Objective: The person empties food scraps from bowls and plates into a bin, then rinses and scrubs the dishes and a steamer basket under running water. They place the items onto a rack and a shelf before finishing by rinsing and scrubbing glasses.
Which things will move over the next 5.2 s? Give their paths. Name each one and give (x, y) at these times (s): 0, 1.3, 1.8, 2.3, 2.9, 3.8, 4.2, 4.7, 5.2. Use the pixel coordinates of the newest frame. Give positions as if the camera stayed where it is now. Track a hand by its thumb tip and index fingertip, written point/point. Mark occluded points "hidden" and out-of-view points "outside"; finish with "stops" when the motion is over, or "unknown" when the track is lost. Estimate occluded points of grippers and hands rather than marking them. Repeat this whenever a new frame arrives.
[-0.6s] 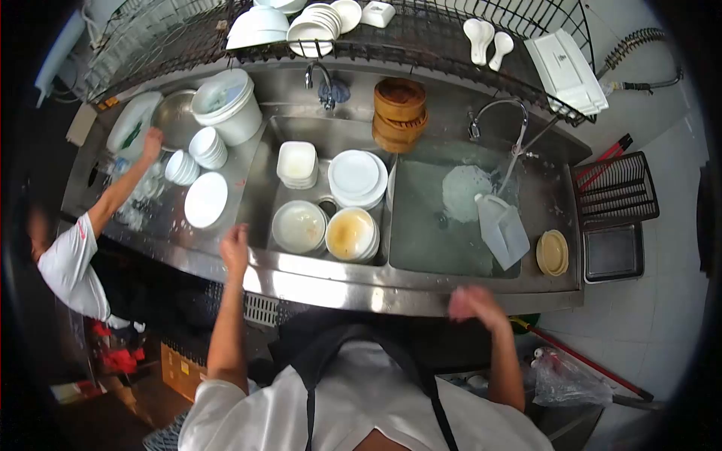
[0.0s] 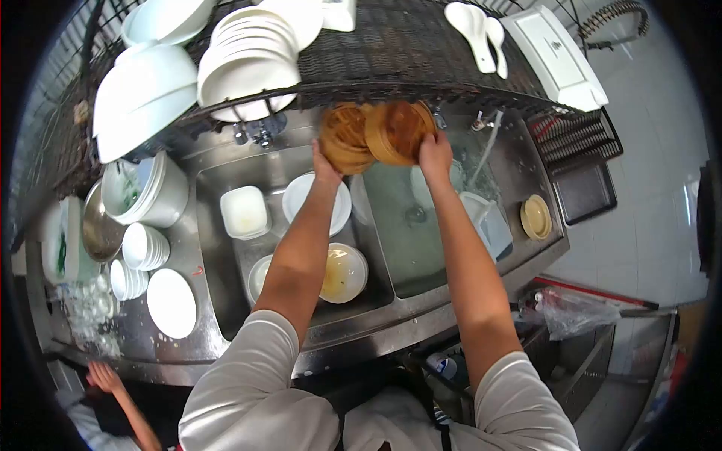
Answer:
small bamboo steamer basket: (400, 131) (542, 394) (542, 394) hidden hidden hidden hidden hidden hidden
bamboo steamer basket stack: (346, 138) (524, 342) (507, 386) hidden hidden hidden hidden hidden hidden
flat white plate: (171, 302) (171, 302) (171, 302) (171, 302) (168, 311) (317, 200) (310, 204) (263, 228) (196, 265)
clear drinking glass: hidden hidden hidden hidden (108, 343) (108, 343) (108, 343) (108, 343) (94, 335)
left hand: (312, 140)/(332, 135) (506, 313)/(504, 318) (501, 367)/(489, 369) (494, 345)/(489, 341) (185, 336)/(180, 345) (205, 389)/(198, 384) (212, 436)/(209, 434) (104, 368)/(93, 365) (85, 343)/(78, 342)
right hand: (429, 136)/(430, 136) (490, 391)/(482, 383) (445, 374)/(438, 371) (448, 369)/(443, 371) (414, 329)/(419, 335) (330, 207)/(327, 205) (309, 177)/(306, 181) (76, 307)/(71, 299) (94, 306)/(91, 309)

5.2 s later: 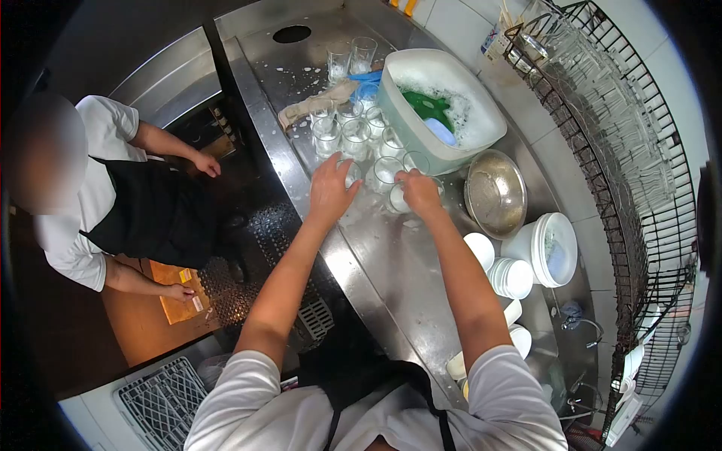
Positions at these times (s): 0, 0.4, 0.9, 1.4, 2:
bunch of clear drinking glasses: (400, 180) (409, 230) (404, 219) stops
clear drinking glass: (346, 174) (350, 176) (385, 189) (378, 188) (378, 188)
left hand: (358, 181)/(350, 162) (354, 165)/(352, 163) (386, 182)/(388, 174) (337, 135)/(345, 123) (338, 129)/(366, 122)
right hand: (408, 192)/(398, 181) (409, 244)/(402, 232) (414, 231)/(392, 203) (403, 227)/(388, 218) (402, 226)/(392, 220)

